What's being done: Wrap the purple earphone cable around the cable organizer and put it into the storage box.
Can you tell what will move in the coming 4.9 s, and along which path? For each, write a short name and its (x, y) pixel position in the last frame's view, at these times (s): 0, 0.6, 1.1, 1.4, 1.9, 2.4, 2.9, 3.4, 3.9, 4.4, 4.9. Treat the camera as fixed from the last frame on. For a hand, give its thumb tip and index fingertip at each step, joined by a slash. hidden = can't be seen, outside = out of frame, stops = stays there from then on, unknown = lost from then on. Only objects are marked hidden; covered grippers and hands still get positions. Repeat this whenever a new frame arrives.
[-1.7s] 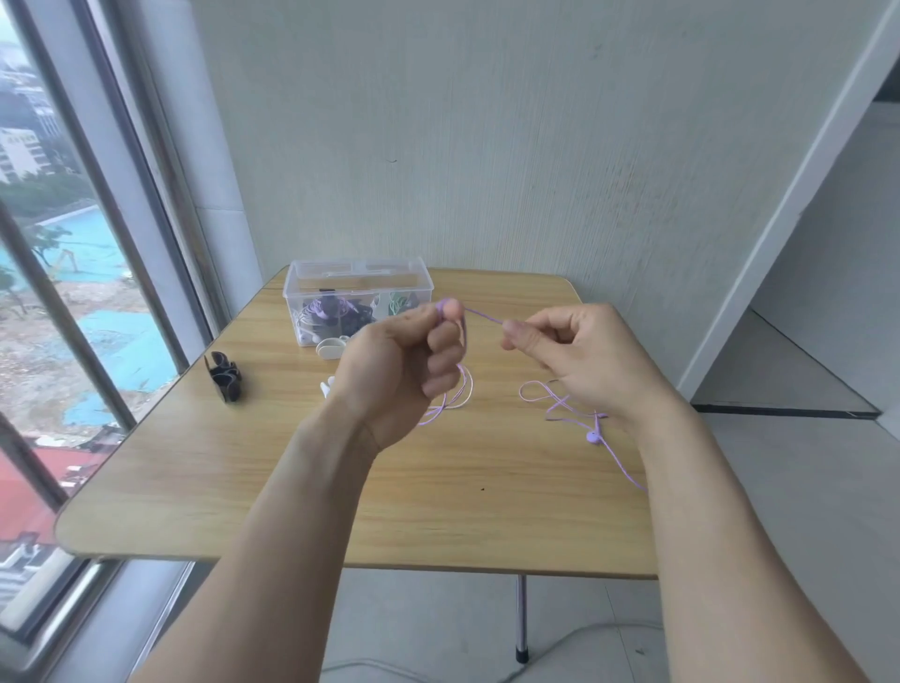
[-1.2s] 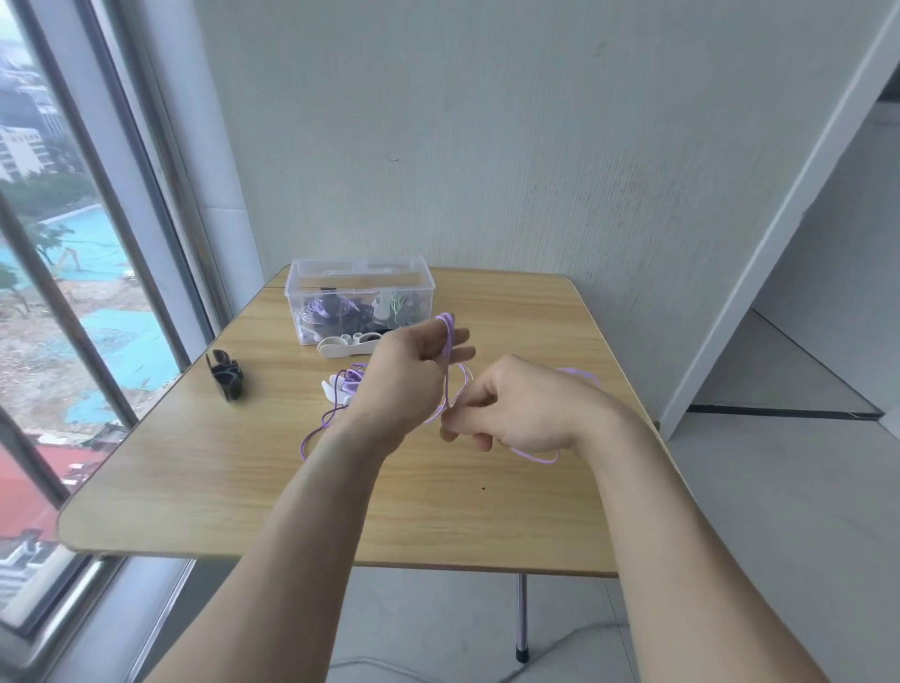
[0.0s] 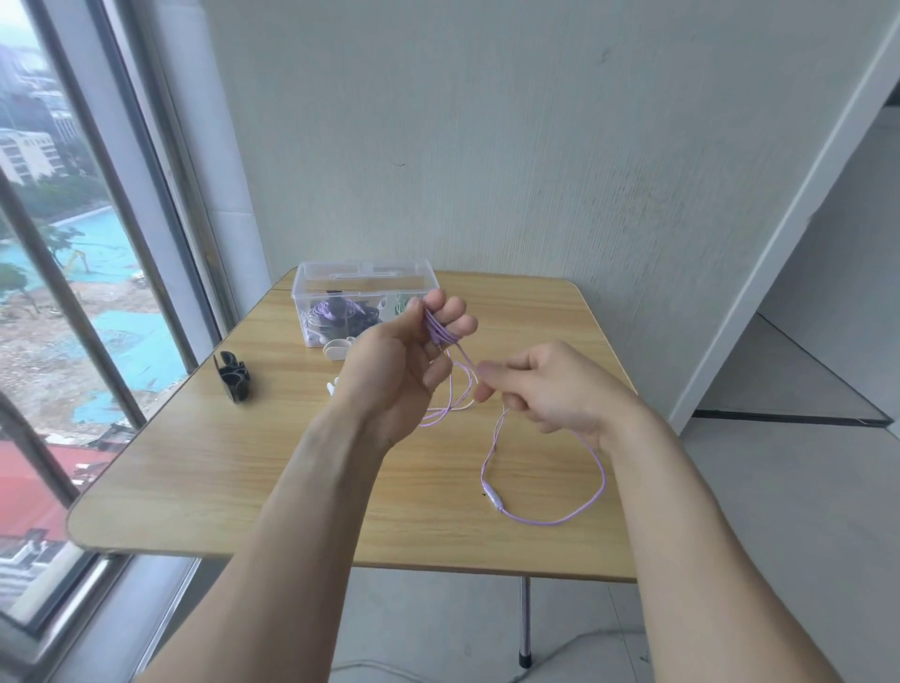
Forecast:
light purple earphones: (447, 338) (479, 380) (443, 339) (548, 462) (465, 327) (448, 358) (484, 383) (447, 340) (450, 333) (481, 383) (429, 340)
left hand: (422, 305)/(443, 304) (474, 372)/(473, 397) (430, 314)/(451, 311) (467, 354)/(481, 393) (435, 297)/(437, 327) (446, 319)/(470, 340) (482, 330)/(472, 389) (431, 289)/(458, 299) (447, 336)/(465, 358) (477, 351)/(466, 386) (430, 312)/(452, 319)
right hand: (473, 363)/(476, 400) (493, 334)/(504, 373) (465, 376)/(471, 413) (465, 381)/(481, 418) (492, 327)/(511, 378) (451, 386)/(457, 415) (483, 340)/(520, 377) (461, 351)/(467, 396) (470, 349)/(478, 389) (494, 344)/(526, 379) (468, 392)/(466, 419)

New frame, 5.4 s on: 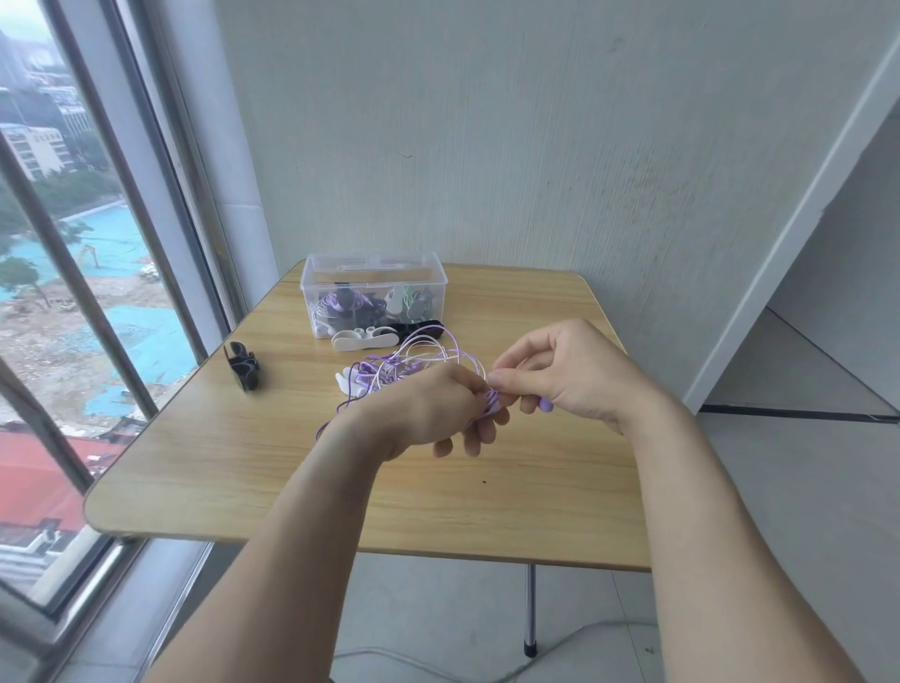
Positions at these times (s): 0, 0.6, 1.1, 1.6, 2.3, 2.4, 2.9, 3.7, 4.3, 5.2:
light purple earphones: (492, 401) (472, 379) (437, 346) (436, 347) (404, 356) (404, 363) (409, 382) (459, 357) (422, 351) (494, 349)
black cable organizer: (243, 366) (243, 366) (243, 366) (243, 366) (243, 366) (243, 366) (243, 366) (271, 364) (290, 363) (457, 370)
left hand: (490, 398)/(496, 425) (462, 364)/(457, 378) (440, 338)/(444, 344) (411, 335)/(414, 353) (387, 349)/(391, 358) (388, 359)/(398, 372) (401, 366)/(407, 368) (258, 359)/(239, 324) (282, 366)/(293, 350) (466, 349)/(488, 357)
right hand: (487, 380)/(496, 382) (482, 363)/(470, 367) (452, 347)/(432, 344) (415, 345)/(411, 352) (413, 366)/(393, 365) (418, 374)/(399, 368) (419, 362)/(403, 368) (475, 344)/(463, 352) (439, 337)/(428, 346) (510, 334)/(484, 346)

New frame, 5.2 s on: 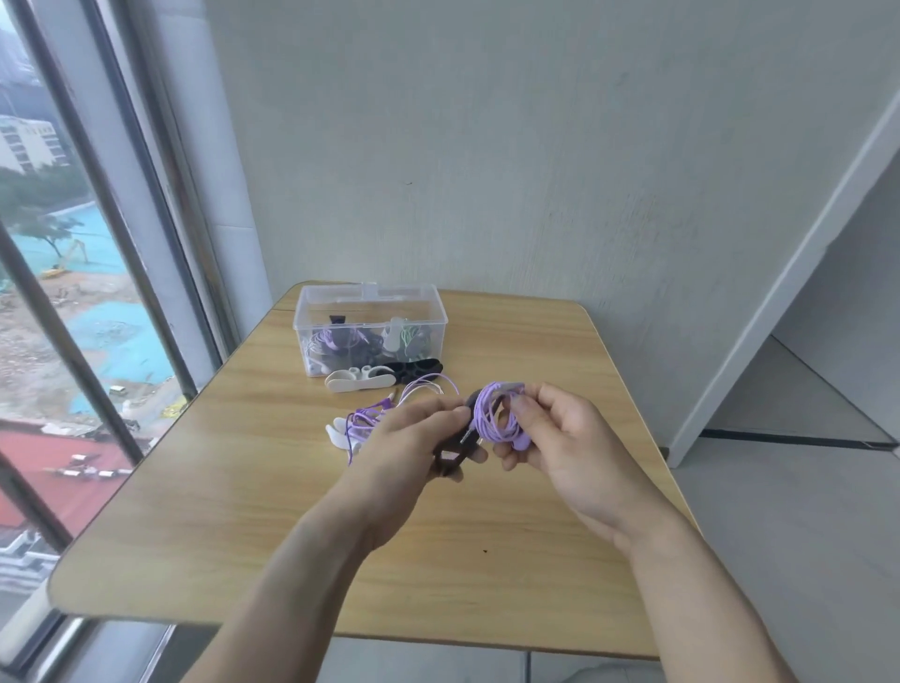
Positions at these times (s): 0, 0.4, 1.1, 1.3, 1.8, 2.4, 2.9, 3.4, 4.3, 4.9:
light purple earphones: (498, 413) (504, 409) (509, 403) (508, 398) (516, 411) (516, 425) (521, 440) (512, 453) (516, 407) (474, 404)
black cable organizer: (458, 439) (462, 428) (482, 432) (482, 429) (493, 404) (486, 406) (492, 418) (489, 407) (482, 414) (470, 420)
left hand: (469, 417)/(490, 421) (470, 401)/(496, 420) (486, 398)/(514, 418) (482, 392)/(511, 414) (482, 396)/(514, 408) (501, 415)/(497, 413) (529, 413)/(520, 404) (524, 407)/(521, 396) (493, 417)/(481, 410) (447, 399)/(461, 385)
right hand: (514, 397)/(487, 409) (515, 392)/(494, 406) (524, 390)/(505, 399) (523, 388)/(505, 394) (522, 396)/(502, 405) (512, 409)/(496, 424) (508, 426)/(509, 442) (480, 437)/(472, 438) (506, 416)/(509, 413) (470, 412)/(457, 407)

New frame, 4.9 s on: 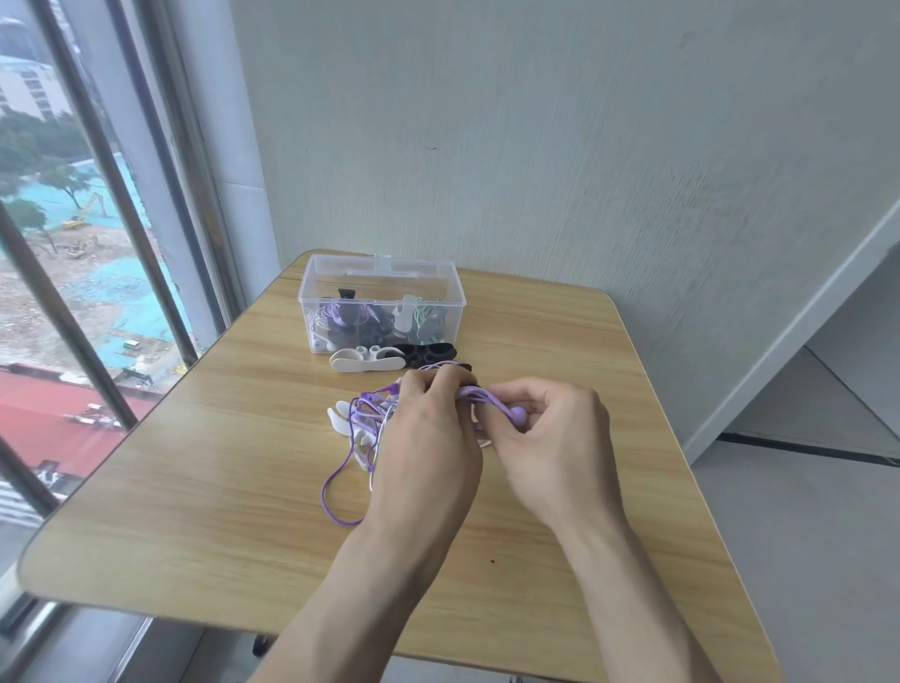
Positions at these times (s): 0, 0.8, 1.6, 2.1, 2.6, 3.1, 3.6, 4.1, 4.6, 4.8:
light purple earphones: (492, 401) (498, 420) (502, 415) (496, 426) (482, 438) (483, 429) (484, 428) (470, 427) (455, 402) (440, 396)
black cable organizer: (488, 421) (470, 427) (470, 424) (468, 431) (461, 445) (485, 432) (480, 444) (473, 405) (457, 376) (425, 375)
left hand: (462, 394)/(478, 379) (483, 415)/(488, 418) (493, 422)/(511, 425) (482, 429)/(498, 429) (472, 440)/(475, 449) (487, 428)/(502, 440) (487, 464)/(507, 418) (473, 376)/(491, 413) (444, 348)/(463, 372) (405, 353)/(435, 369)
right hand: (487, 410)/(474, 405) (507, 423)/(488, 411) (516, 429)/(501, 415) (511, 442)/(476, 413) (490, 446)/(467, 426) (500, 422)/(487, 417) (496, 430)/(506, 437) (476, 419)/(480, 387) (471, 397)/(474, 379) (441, 402)/(446, 384)

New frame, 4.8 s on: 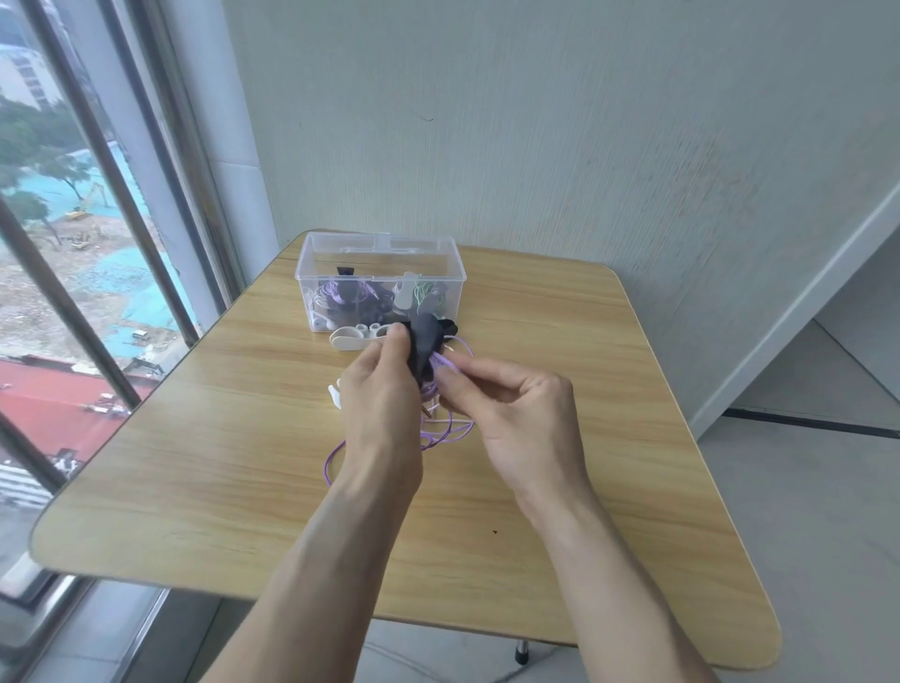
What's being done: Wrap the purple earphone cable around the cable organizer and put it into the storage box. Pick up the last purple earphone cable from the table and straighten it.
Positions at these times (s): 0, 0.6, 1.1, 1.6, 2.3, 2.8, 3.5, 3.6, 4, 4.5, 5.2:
light purple earphones: (439, 369) (426, 353) (411, 223) (366, 276) hidden hidden hidden hidden hidden hidden hidden
black cable organizer: (423, 348) (414, 366) (405, 226) (357, 271) (365, 269) stops
white cable organizer: (336, 394) (336, 394) (336, 394) (336, 394) (372, 417) (348, 388) (373, 363) (377, 355) (400, 417) (384, 370) (391, 357)
dark purple earphones: (436, 430) (436, 430) (436, 430) (436, 430) (406, 424) (443, 382) (450, 378) (458, 377) (492, 382) (465, 386) (433, 409)
tangled white and lilac earphones: (450, 420) (450, 420) (450, 420) (450, 420) (418, 411) (482, 403) (494, 410) (488, 422) stops
left hand: (403, 326)/(434, 342) (399, 304)/(419, 330) (351, 334)/(356, 359) (356, 355)/(350, 376) (372, 405)/(354, 390) (356, 370)/(331, 383) (344, 334)/(363, 355) (346, 325)/(372, 345) (386, 367)/(392, 397) (365, 357)/(361, 360) (408, 366)/(398, 334)
right hand: (440, 374)/(445, 357) (422, 368)/(423, 336) (422, 225)/(415, 208) (362, 263)/(384, 274) (404, 437)/(412, 378) (526, 370)/(529, 390) (564, 396)/(578, 432) (559, 381)/(579, 400) (486, 353)/(473, 370) (498, 372)/(496, 372) (429, 395)/(446, 346)

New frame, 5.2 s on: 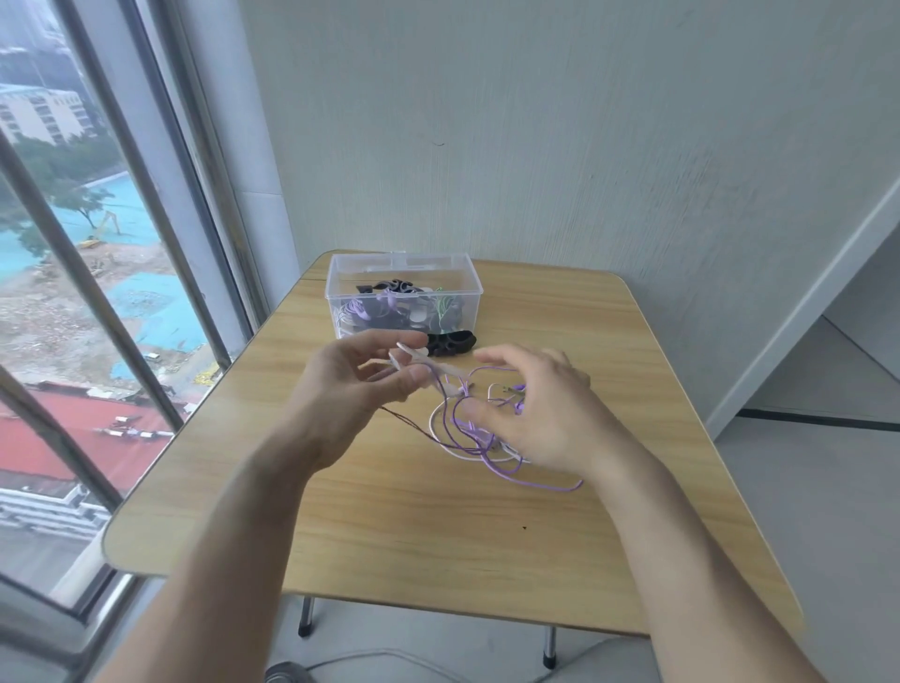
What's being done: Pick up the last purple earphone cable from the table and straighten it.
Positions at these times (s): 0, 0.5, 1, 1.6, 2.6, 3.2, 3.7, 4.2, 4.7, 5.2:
white cable organizer: (426, 366) (438, 350) (385, 376) (360, 394) stops
dark purple earphones: (457, 415) (438, 424) (402, 388) (480, 337) (572, 125) (609, 136) (553, 181) (572, 164) (585, 242) (591, 276)
tangled white and lilac earphones: (492, 437) (492, 437) (492, 437) (494, 427) (485, 386) (498, 400) (431, 444) (457, 432) (508, 375) (560, 420)
left hand: (440, 374)/(427, 345) (425, 384)/(421, 352) (395, 377)/(372, 352) (383, 344)/(369, 352) (378, 202)/(361, 228) (367, 193)/(328, 202) (311, 198)/(285, 259) (295, 196)/(362, 265) (305, 216)/(314, 218) (290, 254)/(311, 250)
right hand: (459, 401)/(470, 355) (434, 372)/(450, 373) (410, 381)/(408, 390) (556, 331)/(564, 339) (731, 90)/(694, 145) (808, 138)/(762, 190) (778, 204)/(785, 218) (864, 142)/(750, 211) (850, 101)/(855, 143) (784, 227)/(800, 241)

